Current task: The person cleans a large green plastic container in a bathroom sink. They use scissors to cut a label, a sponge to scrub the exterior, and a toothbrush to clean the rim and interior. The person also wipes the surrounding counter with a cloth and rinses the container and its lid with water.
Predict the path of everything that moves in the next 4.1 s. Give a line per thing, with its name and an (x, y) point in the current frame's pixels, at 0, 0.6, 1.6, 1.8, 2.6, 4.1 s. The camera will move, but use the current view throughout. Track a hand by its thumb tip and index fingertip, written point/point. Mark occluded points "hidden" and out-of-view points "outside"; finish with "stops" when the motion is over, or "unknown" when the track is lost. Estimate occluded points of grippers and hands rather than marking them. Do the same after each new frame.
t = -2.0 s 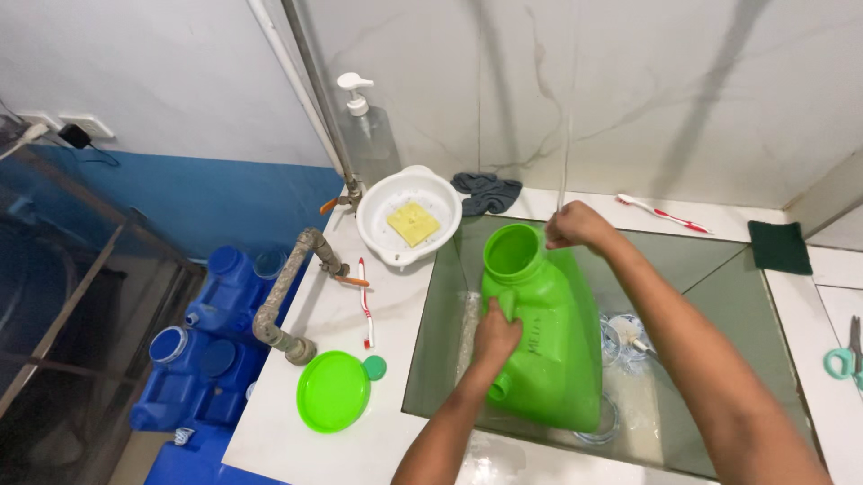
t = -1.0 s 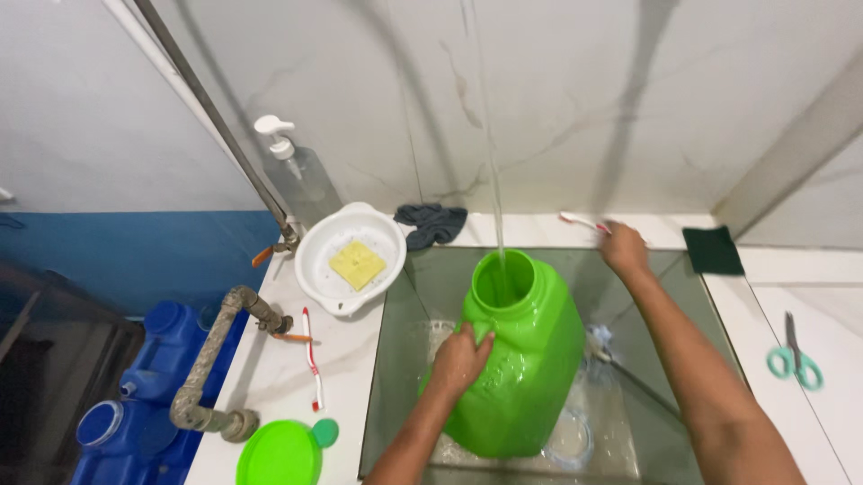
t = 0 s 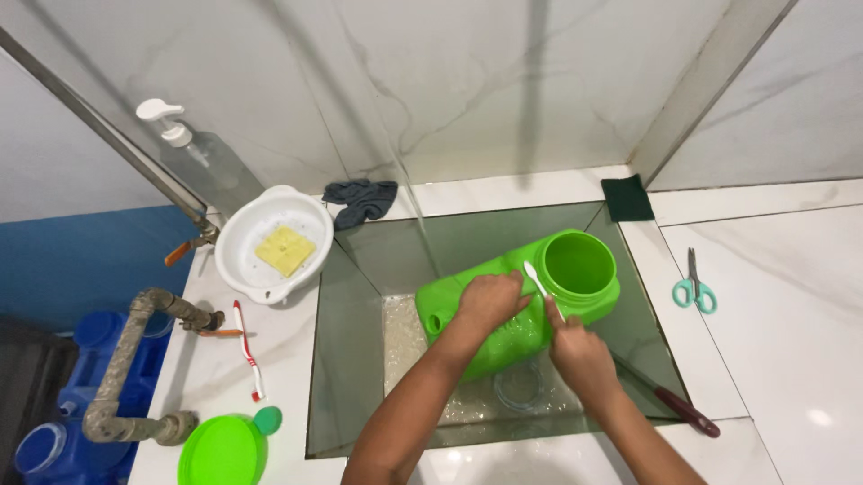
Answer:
large green plastic container: (515, 304) (525, 321) (537, 343) (525, 326) (532, 319) (547, 393)
red and white toothbrush: (546, 296) (571, 310) (607, 267) (567, 310) (542, 382) (522, 336)
left hand: (528, 305)/(510, 293) (539, 309)/(520, 297) (550, 336)/(539, 330) (548, 317)/(533, 313) (560, 296)/(550, 306) (343, 388)/(347, 376)
right hand: (569, 347)/(558, 304) (591, 349)/(577, 313) (614, 278)/(604, 270) (589, 343)/(566, 307) (560, 418)/(539, 377) (562, 348)/(542, 334)

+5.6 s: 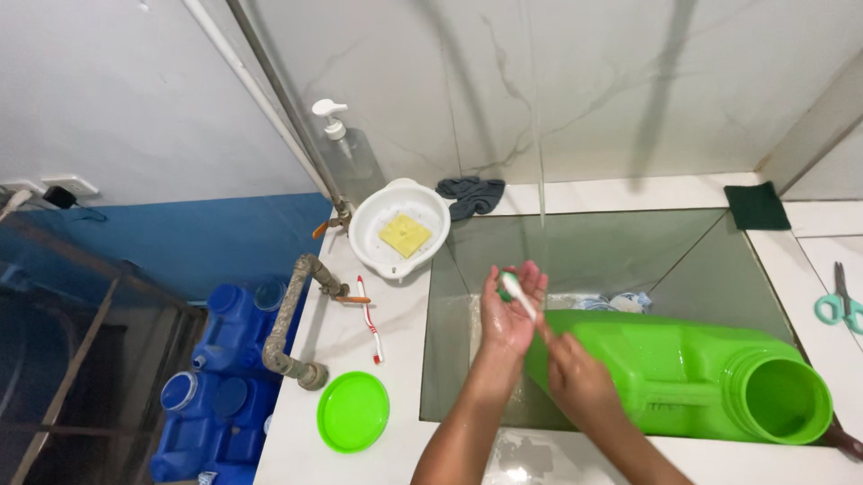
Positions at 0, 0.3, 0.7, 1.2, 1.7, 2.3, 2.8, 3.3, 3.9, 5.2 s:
red and white toothbrush: (530, 309) (538, 299) (530, 306) (530, 315) (485, 350) (486, 341) (589, 329) (573, 281) (553, 241) (526, 270)
large round green lid: (353, 411) (353, 411) (353, 411) (353, 411) (353, 411) (455, 339) (525, 348) (502, 295) (503, 264) (483, 234)
small teal screw cap: (506, 287) (512, 278) (520, 286) (504, 303) (407, 319) stops
left hand: (491, 266)/(510, 266) (501, 268)/(515, 269) (484, 272)/(518, 269) (469, 285)/(495, 280) (420, 340)/(383, 325) (462, 352)/(449, 334) (499, 340)/(507, 311) (466, 283)/(470, 258) (465, 243)/(487, 234) (444, 244)/(469, 223)
right hand: (552, 355)/(538, 315) (558, 348)/(546, 307) (556, 357)/(537, 316) (555, 366)/(536, 327) (521, 369)/(505, 344) (522, 379)/(493, 343) (625, 353)/(574, 313) (603, 317)/(569, 278) (579, 300)/(559, 259) (563, 306)/(533, 273)

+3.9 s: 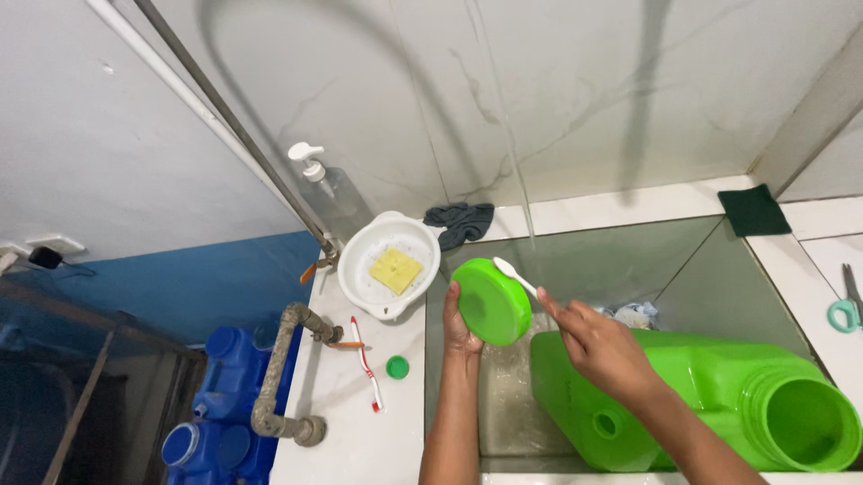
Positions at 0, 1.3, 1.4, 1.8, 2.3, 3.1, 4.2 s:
red and white toothbrush: (531, 288) (510, 316) (504, 316) (514, 316) (516, 307) (501, 324) (386, 348)
large round green lid: (491, 302) (464, 277) (475, 283) (472, 283) (498, 295) (488, 314) (371, 301)
left hand: (450, 282)/(473, 270) (426, 289)/(451, 263) (419, 301)/(458, 260) (464, 314)/(470, 272) (509, 329)/(505, 298) (448, 294)/(495, 285) (339, 300)/(365, 278)
right hand: (570, 338)/(544, 298) (556, 343)/(520, 313) (552, 344)/(515, 313) (554, 349)/(521, 310) (563, 343)/(529, 298) (535, 345)/(517, 312) (483, 284)/(475, 286)

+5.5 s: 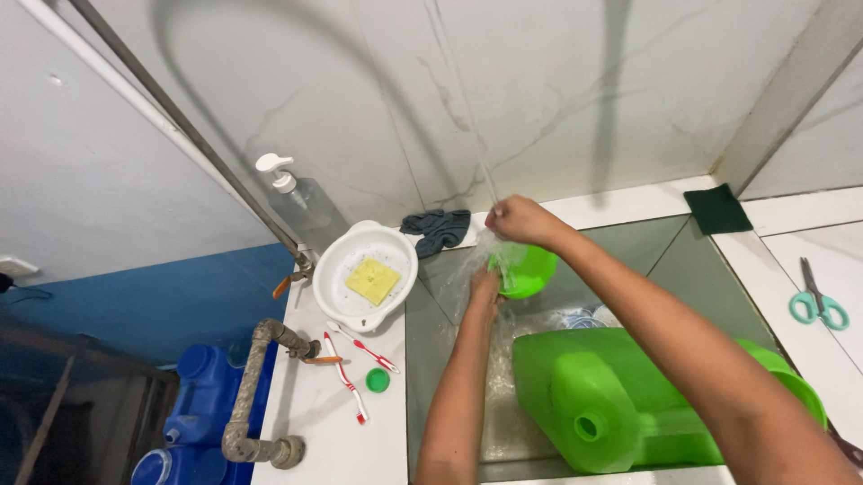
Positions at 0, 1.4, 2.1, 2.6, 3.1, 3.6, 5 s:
large green plastic container: (654, 401) (654, 401) (654, 401) (654, 401) (654, 401) (674, 414) (546, 359)
large round green lid: (523, 267) (486, 247) (504, 242) (537, 249) (797, 314) outside hidden
small teal screw cap: (378, 380) (378, 380) hidden hidden (527, 289) (604, 433) hidden
left hand: (499, 267)/(504, 261) (501, 280)/(500, 275) (384, 377)/(379, 361) (491, 257)/(496, 252) (521, 274)/(524, 278) (600, 439)/(576, 417) (527, 371)/(499, 341)
right hand: (495, 232)/(491, 228) (505, 262)/(492, 246) (519, 289)/(491, 273) (548, 283)/(533, 262) (806, 326)/(805, 315) (740, 440)/(765, 387) (529, 330)/(518, 289)

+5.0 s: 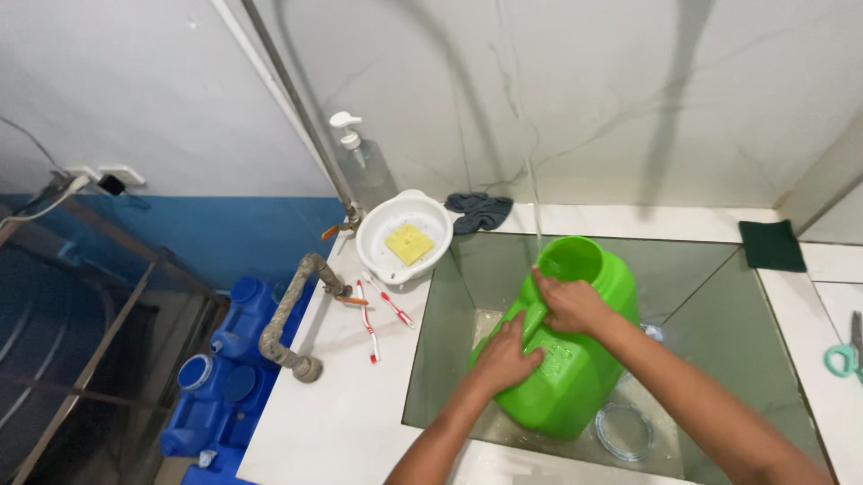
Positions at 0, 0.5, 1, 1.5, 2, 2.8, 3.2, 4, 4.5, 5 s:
large green plastic container: (556, 339) (552, 320) (544, 301) (499, 265) (425, 270) (678, 265) (678, 279) (710, 270) (720, 245) (654, 218)
small teal screw cap: hidden hidden hidden (456, 275) (399, 113) hidden hidden hidden hidden hidden
orange valve handle: (352, 300) (352, 300) (352, 300) (352, 300) (348, 292) (344, 282) (323, 268) (328, 284) (341, 286) (354, 289)
left hand: (534, 346)/(513, 313) (509, 293)/(496, 280) (531, 273)/(525, 276) (435, 335)/(458, 335) (320, 372)/(356, 357) (340, 253)/(340, 256) (314, 258)/(315, 259) (334, 271)/(322, 266) (356, 269)/(345, 255) (415, 271)/(428, 242)
right hand: (546, 311)/(543, 271) (534, 225)/(530, 229) (539, 271)/(523, 232) (480, 172)/(487, 131) (478, 106)/(488, 80) (617, 301)/(612, 288) (599, 308)/(595, 292) (601, 310)/(602, 290) (610, 314)/(613, 291) (627, 322)/(629, 297)

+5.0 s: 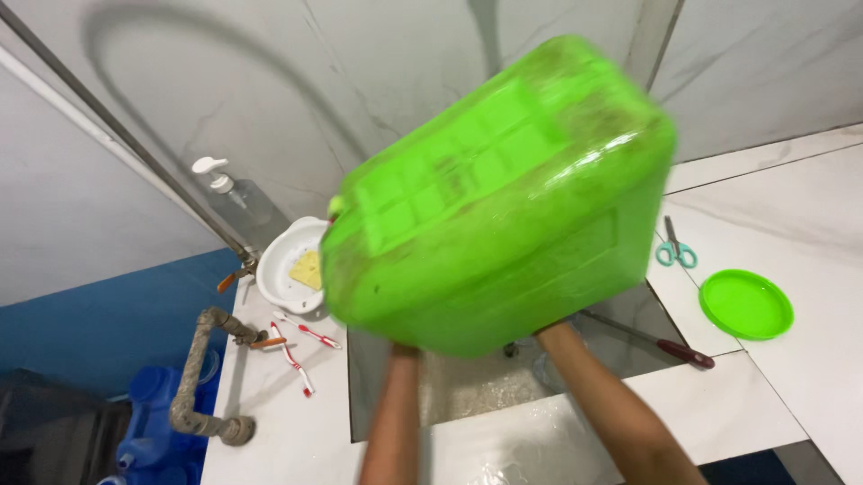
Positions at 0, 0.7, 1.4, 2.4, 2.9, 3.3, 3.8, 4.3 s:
large green plastic container: (499, 202) (509, 310) (491, 345) (492, 356) (505, 316) (516, 306) (532, 281) outside
large round green lid: (746, 304) (746, 304) (614, 232) (469, 273) (561, 272) (583, 267) (580, 211) outside
small teal screw cap: hidden (435, 317) (401, 370) (401, 378) (429, 337) (450, 335) (439, 287) (747, 84)
left hand: (320, 311)/(323, 279) (503, 296)/(495, 263) (467, 362)/(461, 349) (469, 370)/(465, 356) (493, 304)/(488, 300) (511, 303)/(510, 299) (520, 255)/(512, 243) outside
right hand: (506, 288)/(501, 268) (533, 282)/(525, 255) (594, 267)/(591, 258) (453, 259)/(456, 245) (559, 241)/(565, 225) (533, 264)/(548, 234) (625, 280)/(620, 291) (698, 313)/(783, 279)

